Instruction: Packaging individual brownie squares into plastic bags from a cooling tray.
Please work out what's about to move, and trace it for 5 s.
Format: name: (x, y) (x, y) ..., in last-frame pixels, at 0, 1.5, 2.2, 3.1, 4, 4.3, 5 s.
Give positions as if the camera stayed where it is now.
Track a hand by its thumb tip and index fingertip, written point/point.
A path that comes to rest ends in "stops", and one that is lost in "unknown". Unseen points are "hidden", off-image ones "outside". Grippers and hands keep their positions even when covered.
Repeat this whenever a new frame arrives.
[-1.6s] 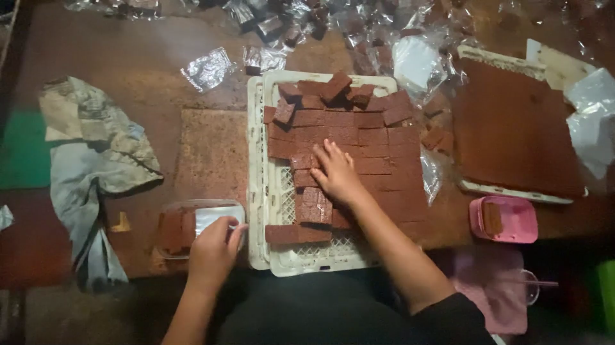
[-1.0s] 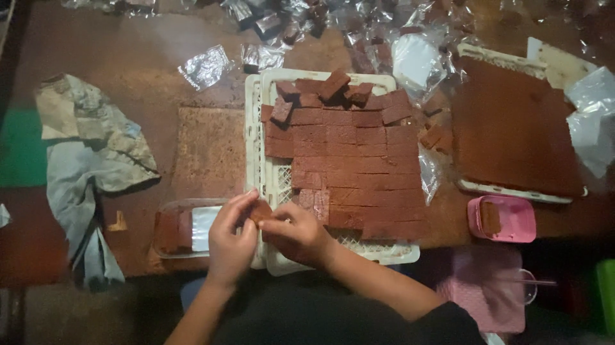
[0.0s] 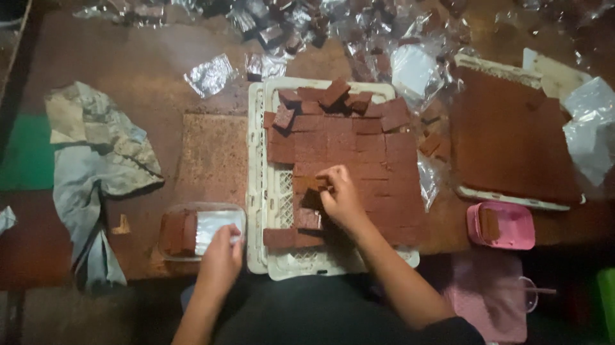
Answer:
brownie piece: (309, 185) (279, 220) hidden hidden hidden hidden hidden
brownie piece: (308, 219) (308, 219) (308, 219) (308, 219) (321, 194) (283, 184) (276, 224)
small clear plastic bag: (231, 236) (280, 221) hidden hidden hidden hidden hidden
small clear plastic bag: hidden hidden hidden hidden (257, 208) (272, 214) (284, 219)
left hand: (240, 243)/(240, 235) (285, 266)/(293, 237) (239, 241)/(242, 231) (259, 228)/(265, 213) (263, 197)/(261, 192) (266, 204)/(276, 178) (303, 253)/(314, 224)
right hand: (327, 190)/(316, 179) (284, 233)/(274, 205) (327, 211)/(314, 195) (367, 164)/(372, 142) (325, 210)/(326, 187) (289, 202)/(303, 191) (293, 204)/(301, 167)

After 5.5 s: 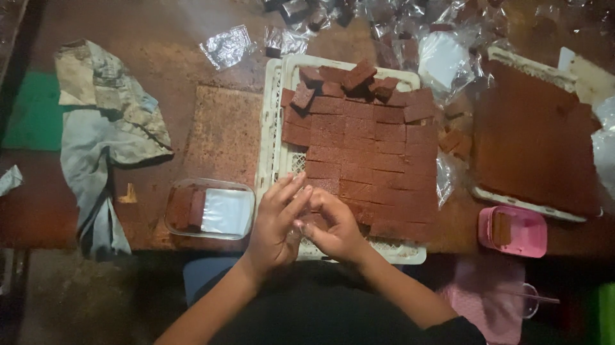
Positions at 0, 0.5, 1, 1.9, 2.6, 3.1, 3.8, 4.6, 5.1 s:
brownie piece: (296, 219) (303, 231) (310, 242) hidden hidden hidden hidden hidden hidden
brownie piece: hidden hidden hidden (268, 204) (283, 215) (277, 203) (333, 207) hidden hidden
brownie piece: hidden hidden hidden hidden hidden hidden hidden (314, 203) (302, 191)
small clear plastic bag: (300, 224) (309, 238) (311, 242) hidden hidden hidden hidden hidden hidden
small clear plastic bag: hidden hidden hidden (257, 198) (255, 186) (253, 177) (335, 203) hidden hidden
small clear plastic bag: hidden hidden hidden hidden hidden hidden hidden (287, 224) (304, 194)
left hand: (303, 226)/(312, 189) (311, 237)/(326, 205) (300, 242)/(310, 218) (255, 208)/(260, 181) (277, 221)/(292, 197) (273, 212)/(281, 181) (284, 224)/(292, 209) (282, 221)/(296, 196) (316, 238)/(328, 218)
right hand: (291, 225)/(305, 217) (299, 233)/(302, 218) (315, 228)/(298, 228) (276, 217)/(265, 211) (276, 222)/(276, 217) (282, 214)/(278, 208) (344, 206)/(323, 191) (310, 220)/(336, 208) (308, 202)/(321, 195)

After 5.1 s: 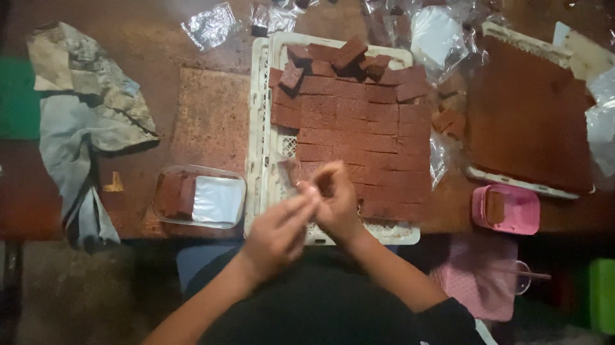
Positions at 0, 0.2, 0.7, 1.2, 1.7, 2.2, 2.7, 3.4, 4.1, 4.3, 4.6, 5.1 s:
brownie piece: hidden hidden hidden (350, 180) (291, 188) (276, 212) (296, 190) hidden hidden hidden hidden hidden
brownie piece: hidden hidden hidden hidden (367, 187) (367, 187) (367, 187) (367, 188) (287, 206) (300, 199) (295, 191) hidden
small clear plastic bag: hidden hidden hidden hidden hidden (283, 211) (297, 185) hidden hidden hidden hidden hidden
small clear plastic bag: hidden hidden hidden hidden hidden hidden hidden (231, 218) (272, 196) (286, 189) (301, 191) hidden
left hand: (309, 223)/(320, 202) (312, 242)/(332, 217) (241, 206)/(236, 207) (247, 211)/(256, 198) (282, 195)/(291, 168) (316, 247)/(321, 224) (343, 257)/(350, 240) (237, 216)/(237, 217) (279, 213)/(292, 186) (295, 218)/(310, 193) (318, 247)/(341, 225) (240, 213)/(238, 205)
right hand: (300, 187)/(312, 179) (299, 182)/(290, 166) (309, 207)/(290, 196) (355, 188)/(365, 167) (286, 199)/(284, 188) (308, 212)/(295, 204) (312, 226)/(301, 201) (364, 189)/(381, 173) (287, 217)/(279, 208) (300, 208)/(305, 200) (311, 182)/(316, 173) (314, 145)/(324, 131)

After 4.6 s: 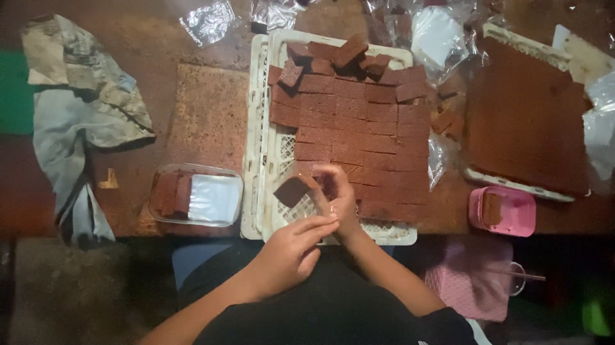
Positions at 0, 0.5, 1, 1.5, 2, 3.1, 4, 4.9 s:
brownie piece: hidden hidden (323, 159) (326, 179) (324, 181) (327, 167) (327, 191) hidden
brownie piece: (313, 152) (308, 151) (297, 187) stops
small clear plastic bag: hidden hidden hidden hidden hidden (245, 195) (333, 192) hidden
left hand: (314, 246)/(338, 225) (237, 211)/(235, 203) (236, 218)/(238, 210) (233, 198)/(232, 195) (234, 196)/(232, 191) (238, 203)/(249, 180) (294, 251)/(314, 230) (236, 209)/(225, 198)
right hand: (309, 181)/(314, 172) (313, 144)/(322, 129) (325, 171)/(339, 150) (334, 180)/(339, 168) (333, 182)/(335, 171) (335, 186)/(351, 168) (332, 187)/(324, 177) (324, 212)/(319, 194)

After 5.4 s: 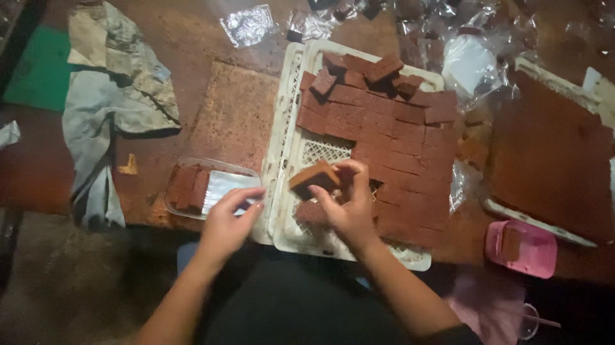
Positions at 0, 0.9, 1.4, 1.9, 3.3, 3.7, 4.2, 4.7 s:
brownie piece: (314, 179) (299, 193) hidden hidden hidden hidden hidden hidden
brownie piece: (310, 213) (310, 213) (310, 213) (322, 194) hidden hidden hidden hidden
brownie piece: hidden hidden hidden hidden (343, 196) (304, 204) (284, 190) hidden
small clear plastic bag: (252, 206) (306, 196) hidden hidden hidden hidden hidden hidden
small clear plastic bag: hidden hidden hidden hidden (238, 217) (264, 207) (298, 194) hidden
left hand: (260, 205)/(263, 191) (336, 251)/(353, 229) (253, 209)/(248, 203) (248, 214)/(253, 207) (244, 216)/(250, 210) (286, 211)/(300, 181) (334, 270)/(355, 255) (252, 215)/(245, 215)
right hand: (305, 191)/(333, 169) (320, 182)/(323, 168) (328, 208)/(337, 181) (323, 211)/(339, 188) (336, 206)/(358, 191) (301, 218)/(298, 214) (304, 214)/(286, 195) (400, 177)/(404, 150)

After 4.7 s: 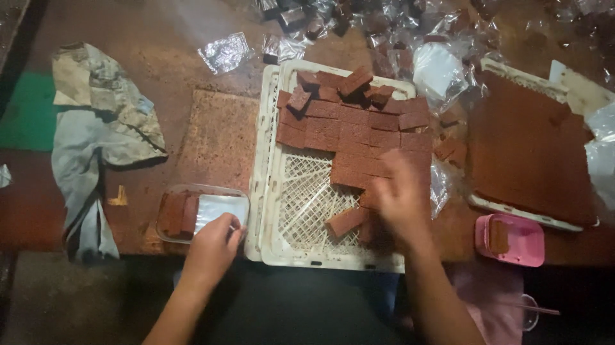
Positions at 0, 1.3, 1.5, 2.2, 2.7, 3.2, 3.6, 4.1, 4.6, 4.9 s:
brownie piece: hidden hidden hidden (313, 201) (279, 209) (276, 199) hidden hidden hidden hidden
brownie piece: hidden hidden hidden (307, 193) (307, 193) (307, 193) (307, 193) (279, 194) (283, 181) (270, 196)
small clear plastic bag: hidden hidden hidden hidden (263, 229) (288, 202) hidden hidden hidden hidden
left hand: (242, 232)/(236, 232) (268, 277)/(250, 289) (237, 323)/(214, 320) (241, 238)/(243, 232) (265, 236)/(279, 202) (309, 250)/(322, 226) (243, 227)/(241, 224) (268, 228)/(276, 207) (258, 200)/(273, 176) (274, 213)/(291, 181)
right hand: (379, 182)/(381, 156) (363, 161)/(351, 139) (344, 181)/(329, 162) (323, 204)/(334, 191) (287, 229)/(296, 222) (297, 195)/(313, 179) (432, 180)/(447, 162) (301, 225)/(314, 195) (328, 209)/(341, 195) (304, 239)/(307, 236)

